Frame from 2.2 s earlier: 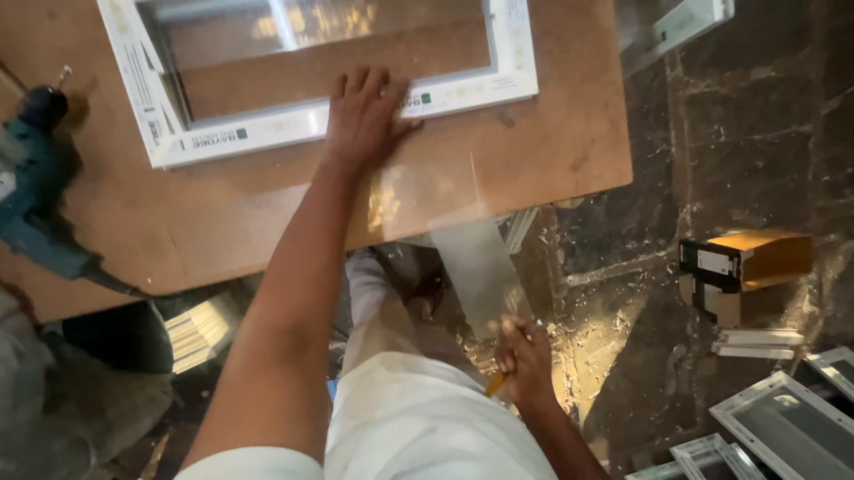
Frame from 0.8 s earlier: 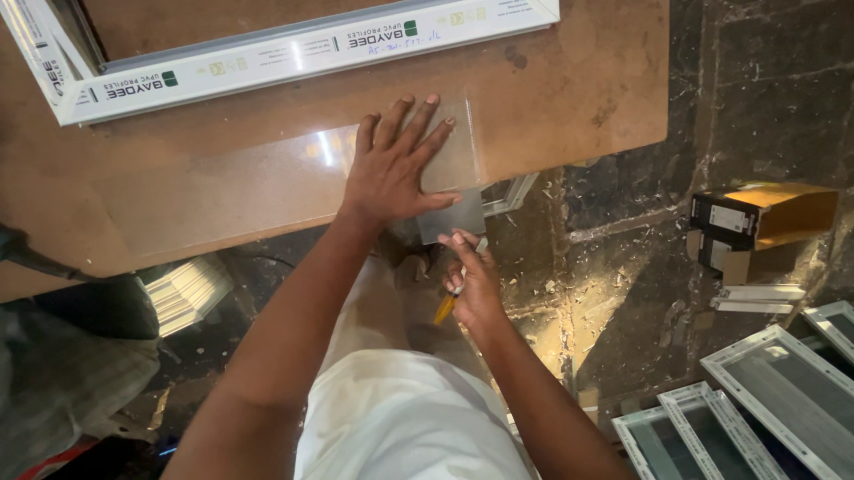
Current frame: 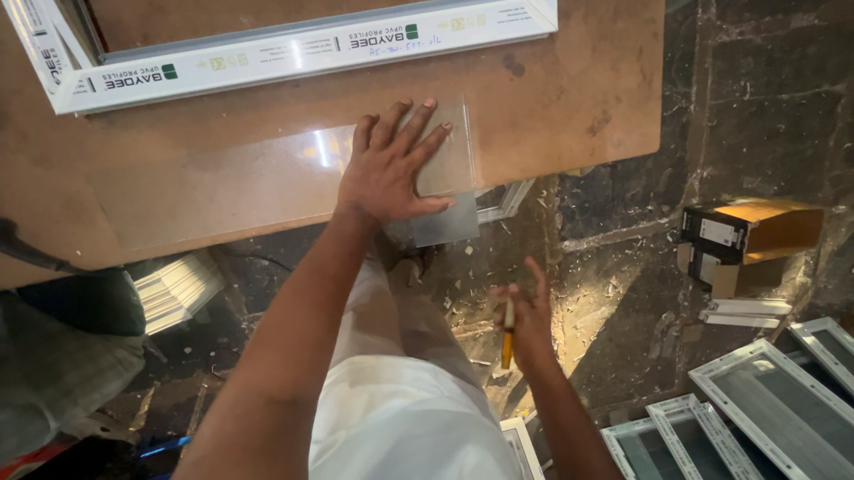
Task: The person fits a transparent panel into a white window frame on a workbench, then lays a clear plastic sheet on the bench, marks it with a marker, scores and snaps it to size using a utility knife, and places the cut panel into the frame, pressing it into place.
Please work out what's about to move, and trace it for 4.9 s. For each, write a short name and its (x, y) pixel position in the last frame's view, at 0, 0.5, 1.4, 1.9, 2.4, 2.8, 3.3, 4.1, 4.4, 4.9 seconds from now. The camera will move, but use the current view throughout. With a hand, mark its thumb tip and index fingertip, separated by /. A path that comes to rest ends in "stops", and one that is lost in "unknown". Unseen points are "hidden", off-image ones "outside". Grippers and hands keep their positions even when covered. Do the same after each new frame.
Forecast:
yellow-handled glass cutter: (508, 331) (571, 306) (564, 271) (574, 209) (588, 192) (570, 217) (564, 214) (530, 120) (522, 118) (517, 120)
right hand: (517, 290)/(518, 270) (567, 278)/(532, 268) (546, 256)/(539, 234) (547, 196)/(548, 173) (543, 176)/(557, 178) (548, 200)/(541, 187) (549, 200)/(539, 185) (503, 102)/(491, 100) (494, 102)/(486, 100) (491, 107)/(484, 103)

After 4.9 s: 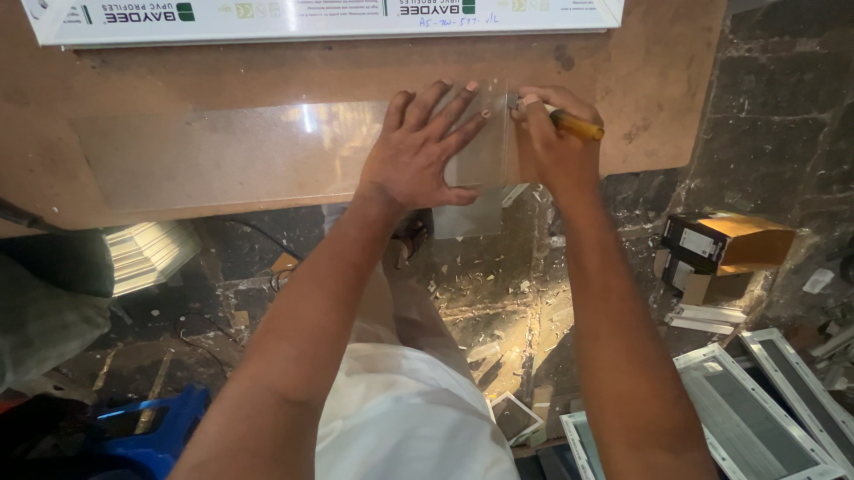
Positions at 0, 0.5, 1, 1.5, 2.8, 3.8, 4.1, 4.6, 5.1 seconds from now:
yellow-handled glass cutter: (555, 117) (550, 112) (546, 116) (542, 108) (566, 113) (551, 102) (546, 109) (541, 146) (595, 161)
right hand: (530, 99)/(522, 93) (527, 97)/(516, 93) (528, 99)/(518, 94) (523, 94)/(519, 93) (539, 92)/(527, 91) (524, 87)/(519, 93) (522, 93)/(519, 99) (521, 128)/(516, 128) (581, 143)/(560, 136)

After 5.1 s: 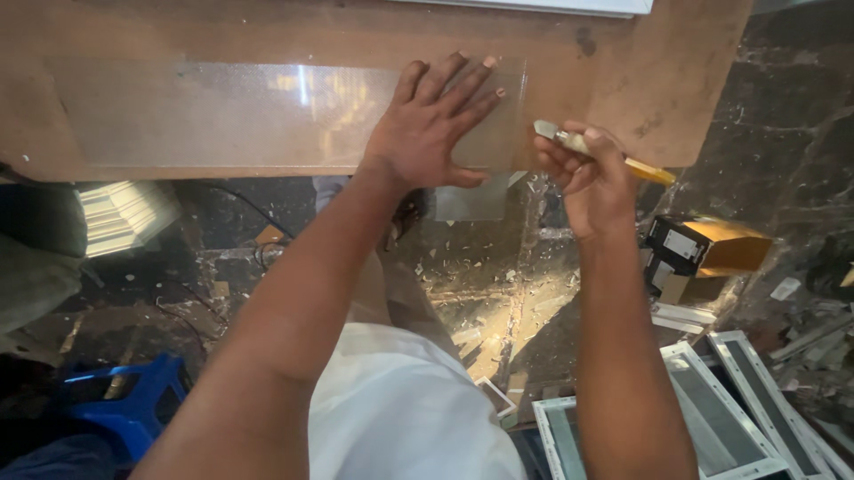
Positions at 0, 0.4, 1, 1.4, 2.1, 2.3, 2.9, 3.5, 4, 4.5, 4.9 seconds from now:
long clear glass strip: (294, 116) (294, 116) (294, 116) (294, 116) (294, 116) (294, 116) (294, 116) (294, 116) (294, 116) (294, 116) (337, 113)
short clear glass piece: (480, 139) (480, 139) (480, 139) (480, 139) (480, 139) (480, 139) (480, 139) (599, 190) (657, 122) (683, 154) (683, 154)
yellow-handled glass cutter: (604, 153) (591, 144) (564, 133) (558, 154) (539, 218) (612, 256) (502, 263) (601, 276) (637, 200) (614, 280) hidden
left hand: (482, 179)/(493, 88) (482, 181)/(495, 88) (480, 182)/(495, 91) (480, 181)/(494, 91) (483, 182)/(500, 90) (477, 180)/(488, 93) (481, 178)/(493, 91) (437, 160)/(421, 77) (391, 174)/(382, 98) (422, 162)/(392, 120) (421, 139)/(422, 157)
right hand: (593, 134)/(572, 125) (568, 119)/(553, 116) (542, 112)/(532, 111) (537, 128)/(531, 127) (521, 192)/(519, 189) (593, 227)/(603, 222) (482, 218)/(479, 198) (578, 247)/(566, 244) (630, 166)/(603, 176) (586, 242)/(576, 259) (563, 249)/(556, 263)

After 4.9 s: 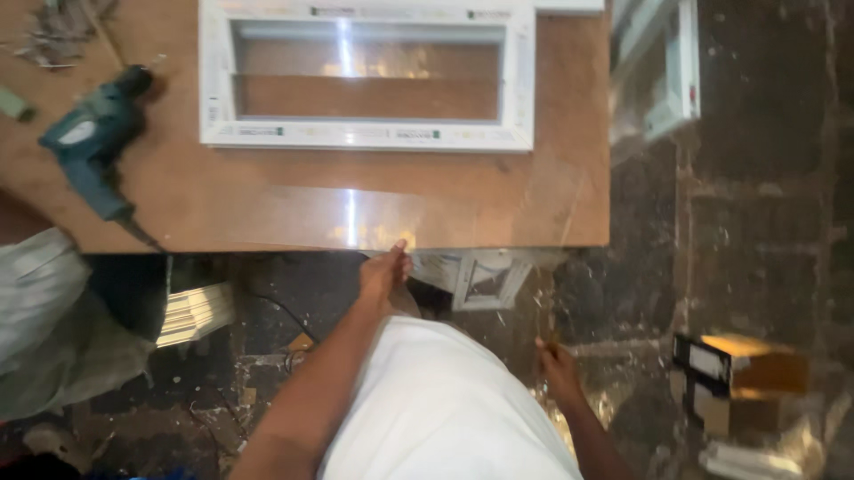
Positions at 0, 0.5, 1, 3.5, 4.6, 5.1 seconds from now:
long clear glass strip: (347, 220) (346, 216) (340, 208) (340, 208) (340, 208) (319, 225)
red-handled pliers: hidden hidden hidden hidden (570, 340) (518, 369)
left hand: (407, 241)/(409, 254) (406, 228)/(409, 234) (361, 266)/(351, 266) unknown
right hand: (536, 335)/(533, 349) (512, 293)/(514, 295) (456, 247)/(457, 238) (179, 216)/(199, 182) (565, 350)/(559, 345) (517, 376)/(512, 373)

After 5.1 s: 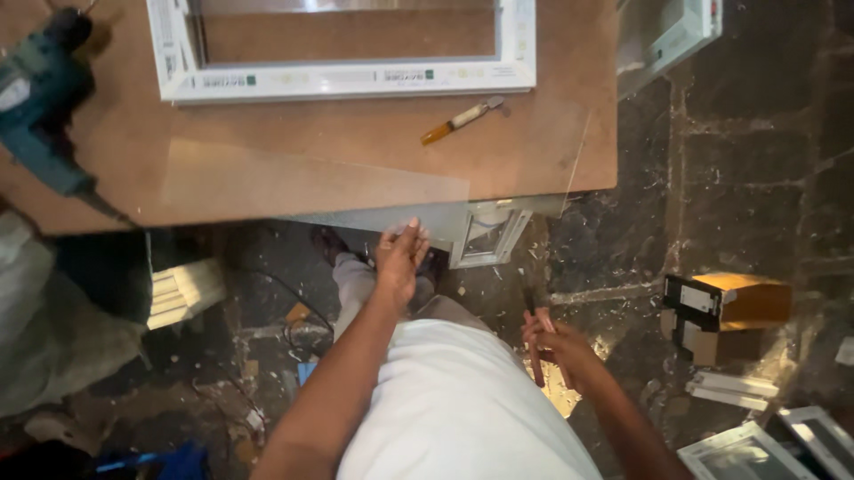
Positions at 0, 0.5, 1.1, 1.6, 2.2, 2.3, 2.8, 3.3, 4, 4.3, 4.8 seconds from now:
long clear glass strip: (320, 193) (343, 214) (332, 229) stops
red-handled pliers: (535, 327) (537, 299) stops
left hand: (414, 222)/(410, 221) (418, 268)/(418, 261) (415, 282)/(417, 273) stops
right hand: (534, 334)/(528, 331) (536, 326)/(530, 318) (539, 329)/(542, 326) (542, 325)/(554, 323) (539, 327)/(552, 324) (539, 327)/(555, 327) (540, 328)/(547, 319) (538, 325)/(557, 332) (537, 324)/(548, 322) (543, 324)/(560, 326) (537, 320)/(540, 313)

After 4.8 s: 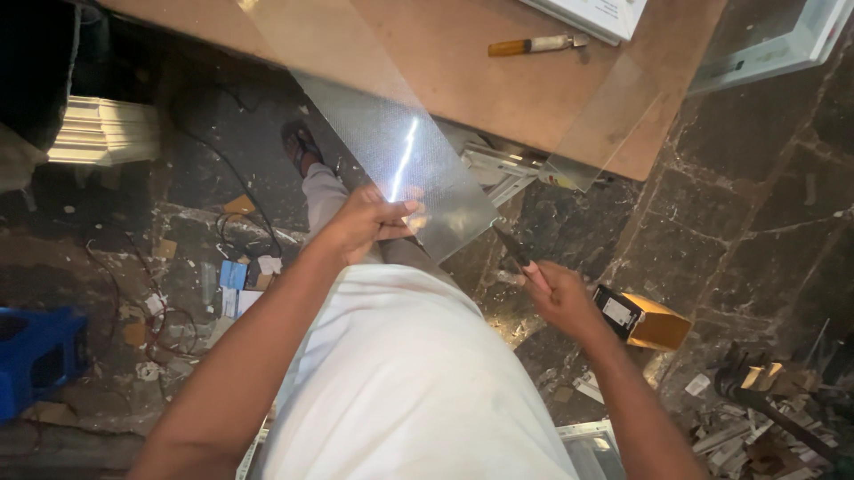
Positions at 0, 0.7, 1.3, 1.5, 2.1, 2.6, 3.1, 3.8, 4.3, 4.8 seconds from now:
long clear glass strip: (366, 107) (383, 108) (448, 70) (489, 16) outside outside stops
red-handled pliers: (526, 264) (523, 265) (538, 288) (533, 293) (510, 315) (506, 287) (479, 260) (496, 240) (498, 256) (496, 293)
left hand: (412, 204)/(417, 197) (422, 198)/(426, 191) (440, 179)/(444, 168) (449, 129)/(454, 118) (429, 48)/(435, 45) (369, 70)/(381, 87) (438, 154)/(470, 174) (447, 156)/(469, 167) (413, 115)/(422, 119) (420, 109)/(422, 112)
right hand: (523, 280)/(525, 275) (519, 275)/(513, 272) (531, 298)/(522, 301) (528, 304)/(515, 301) (500, 324)/(495, 320) (495, 293)/(496, 290) (475, 282)/(485, 270) (495, 268)/(506, 247) (483, 273)/(488, 258) (481, 300)/(479, 291)

